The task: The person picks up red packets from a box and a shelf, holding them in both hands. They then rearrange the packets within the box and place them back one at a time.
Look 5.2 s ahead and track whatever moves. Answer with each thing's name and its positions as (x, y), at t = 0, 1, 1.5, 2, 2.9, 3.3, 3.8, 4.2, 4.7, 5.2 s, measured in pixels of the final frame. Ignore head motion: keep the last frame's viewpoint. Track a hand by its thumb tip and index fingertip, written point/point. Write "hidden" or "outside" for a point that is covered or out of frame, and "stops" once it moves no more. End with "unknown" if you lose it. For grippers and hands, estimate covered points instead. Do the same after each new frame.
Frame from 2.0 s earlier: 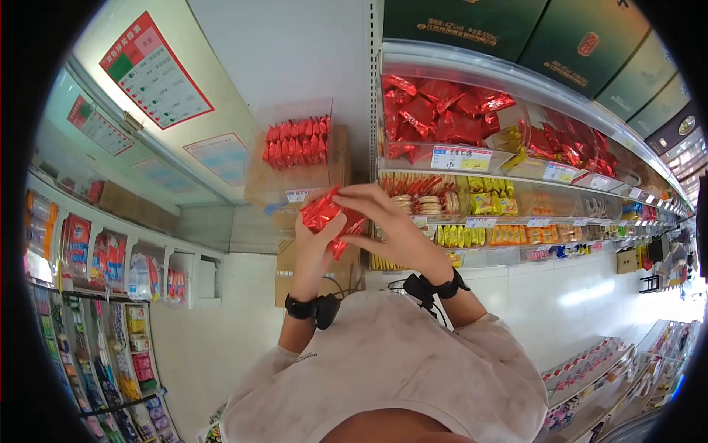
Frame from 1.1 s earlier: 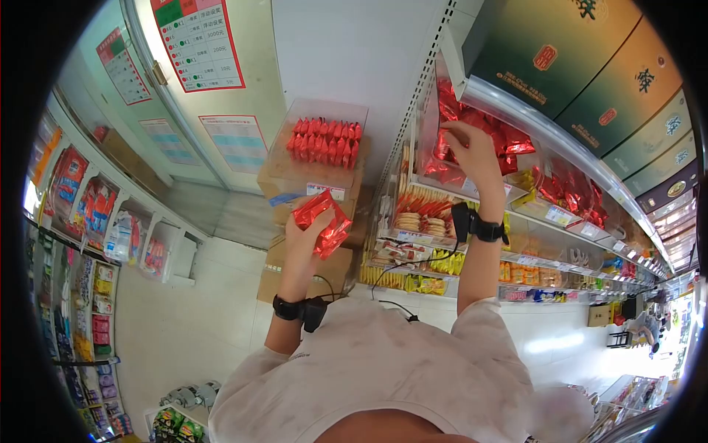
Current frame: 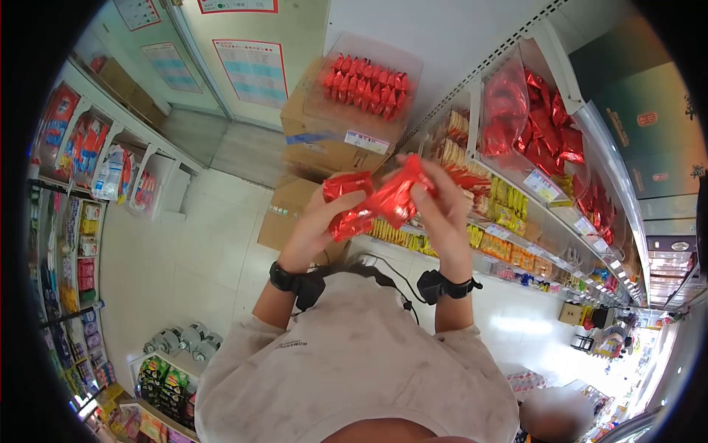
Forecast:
bunch of red foil packets: (347, 203) (341, 193) (302, 158) (342, 128) (348, 94) (332, 102) (335, 105) (334, 102) stops
red foil packet: (398, 194) (366, 197) (310, 155) (351, 121) hidden hidden hidden hidden hidden hidden
left hand: (360, 194)/(361, 177) (357, 181)/(353, 165) (295, 144)/(293, 139) (334, 120)/(335, 109) (341, 88)/(337, 85) (348, 106)/(341, 100) (334, 110)/(334, 99) (332, 120)/(335, 113) (337, 115)/(340, 102) (336, 117)/(339, 102)
right hand: (406, 195)/(408, 158) (379, 173)/(369, 158) (326, 145)/(315, 139) (337, 131)/(362, 111) (343, 101)/(376, 93) (333, 105)/(349, 105) (336, 118)/(351, 109) (337, 115)/(358, 108) (341, 119)/(356, 109) (344, 115)/(357, 103)

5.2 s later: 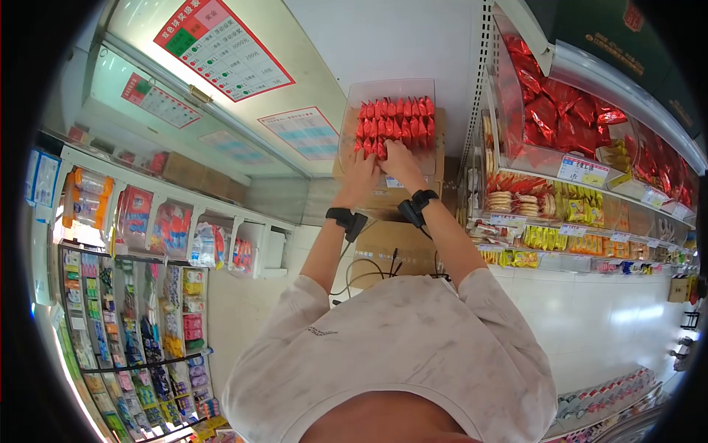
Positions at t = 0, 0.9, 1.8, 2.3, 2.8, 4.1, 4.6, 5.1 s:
red foil packet: hidden hidden (605, 117) (601, 104) (597, 105) (387, 144) (394, 150) (393, 148)
right hand: (379, 161)/(388, 145) (386, 154)/(389, 143) (601, 120)/(610, 101) (600, 112)/(607, 84) (595, 112)/(609, 93) (400, 132)/(400, 128) (400, 147)/(408, 134) (393, 154)/(402, 141)

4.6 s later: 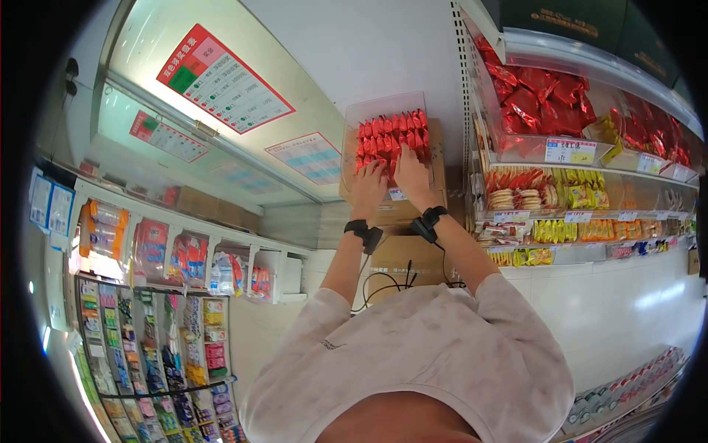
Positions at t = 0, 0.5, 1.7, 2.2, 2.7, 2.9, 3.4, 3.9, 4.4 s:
bunch of red foil packets: hidden hidden (576, 104) (577, 109) (500, 160) (417, 193) (357, 208) (342, 204) (353, 204)
red foil packet: hidden hidden hidden hidden hidden hidden hidden (528, 101) (453, 204)
left hand: (382, 177)/(382, 164) (382, 176)/(384, 161) (397, 168)/(384, 158) (388, 174)/(385, 162) (403, 187)/(399, 169) (414, 213)/(417, 195) (370, 208)/(369, 188) (315, 191)/(345, 175) (327, 185)/(359, 170)
right hand: (398, 159)/(404, 147) (393, 168)/(400, 154) (570, 98)/(574, 88) (562, 119)/(573, 107) (512, 178)/(530, 155) (425, 211)/(432, 183) (524, 103)/(513, 91) (527, 111)/(525, 103) (468, 195)/(483, 170)

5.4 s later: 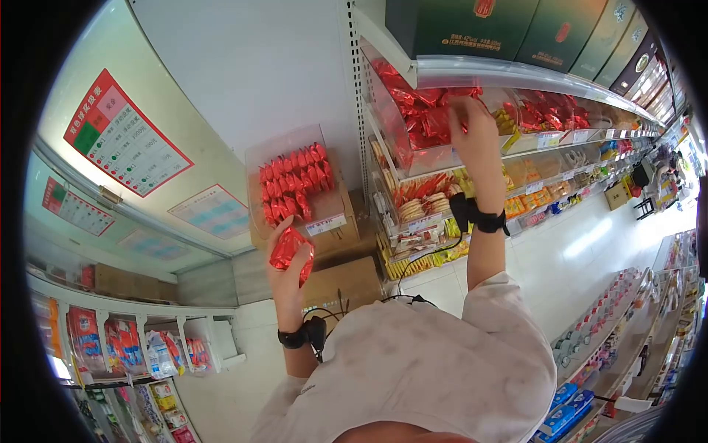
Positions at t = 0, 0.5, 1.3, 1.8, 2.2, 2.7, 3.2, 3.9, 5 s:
bunch of red foil packets: (291, 253) (291, 254) (301, 254) (306, 262) (300, 257) (295, 259) (302, 255) (307, 264) (302, 266)
red foil packet: (460, 112) (448, 116) (325, 246) (311, 264) (303, 258) (298, 260) (304, 256) hidden hidden
red foil packet: hidden hidden hidden hidden hidden (480, 106) (423, 203) (311, 266) (306, 266)
left hand: (306, 246)/(292, 219) (306, 247)/(295, 225) (286, 237)/(305, 224) (295, 263)/(298, 233) (305, 258)/(297, 230) (305, 258)/(297, 231) (297, 248)/(298, 223) (284, 265)/(299, 243) (293, 275)/(293, 238)
right hand: (454, 113)/(455, 102) (444, 130)/(446, 101) (332, 252)/(316, 222) (320, 260)/(305, 239) (463, 105)/(471, 94) (476, 101)/(488, 86) (435, 189)/(434, 172) (312, 257)/(307, 249) (439, 118)/(441, 86)

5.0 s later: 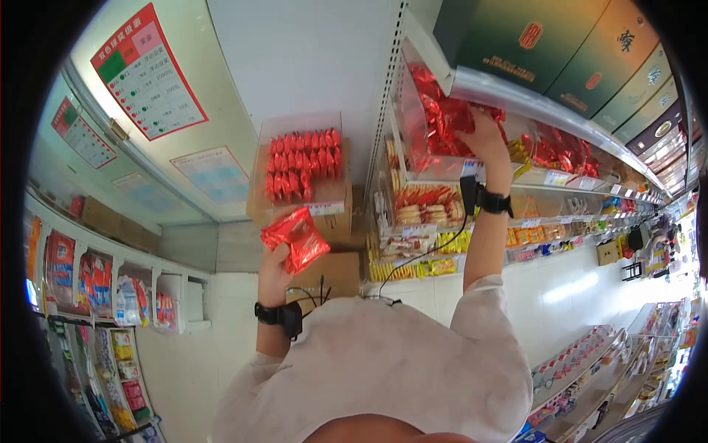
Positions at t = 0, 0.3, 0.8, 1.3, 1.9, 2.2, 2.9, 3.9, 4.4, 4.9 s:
bunch of red foil packets: (295, 239) (301, 238) (303, 221) (289, 228) (301, 224) (307, 219) (310, 217) (305, 217) (297, 222) (298, 222)
red foil packet: (299, 240) (304, 239) (307, 222) hidden hidden hidden hidden hidden hidden hidden
red foil packet: (461, 119) (461, 120) (382, 174) (305, 216) (318, 221) (323, 214) hidden hidden hidden hidden
left hand: (285, 245)/(293, 211) (295, 245)/(298, 208) (301, 220)/(298, 193) (294, 227)/(285, 198) (309, 232)/(289, 195) (310, 222)/(292, 202) (308, 216)/(294, 201) (301, 217)/(304, 205) (298, 222)/(294, 206) (282, 222)/(284, 203)
right hand: (458, 133)/(468, 104) (456, 123)/(471, 96) (400, 183)/(414, 161) (321, 217)/(319, 206) (329, 227)/(309, 210) (332, 212)/(312, 205) (312, 228)/(311, 206) (305, 234)/(312, 197) (299, 243)/(309, 184) (293, 249)/(309, 187)

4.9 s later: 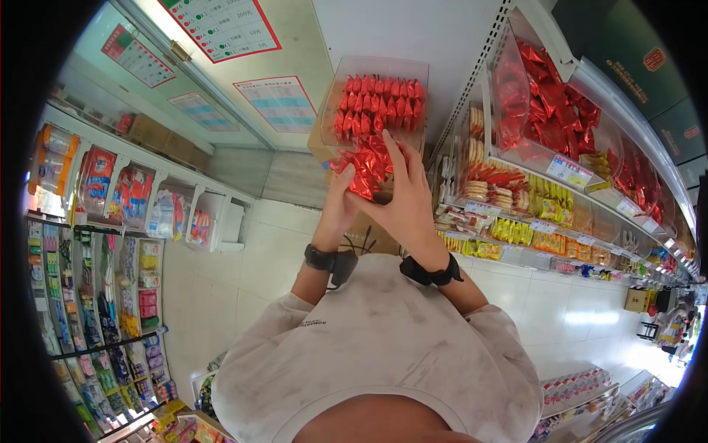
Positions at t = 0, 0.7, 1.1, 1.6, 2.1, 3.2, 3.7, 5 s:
bunch of red foil packets: (366, 168) (368, 166) (373, 164) (401, 103) (391, 123) (390, 129) (394, 130) (397, 125)
left hand: (348, 164)/(354, 144) (344, 162)/(362, 148) (370, 166)/(375, 155) (377, 132)/(380, 123) (367, 137)/(371, 131) (377, 129)/(371, 124) (374, 122)/(368, 124) (377, 128)/(367, 135)
right hand: (354, 196)/(389, 133) (357, 193)/(387, 137) (363, 191)/(391, 137) (386, 111)/(414, 82) (381, 133)/(397, 107) (377, 135)/(391, 112) (378, 138)/(388, 135) (380, 138)/(390, 142)

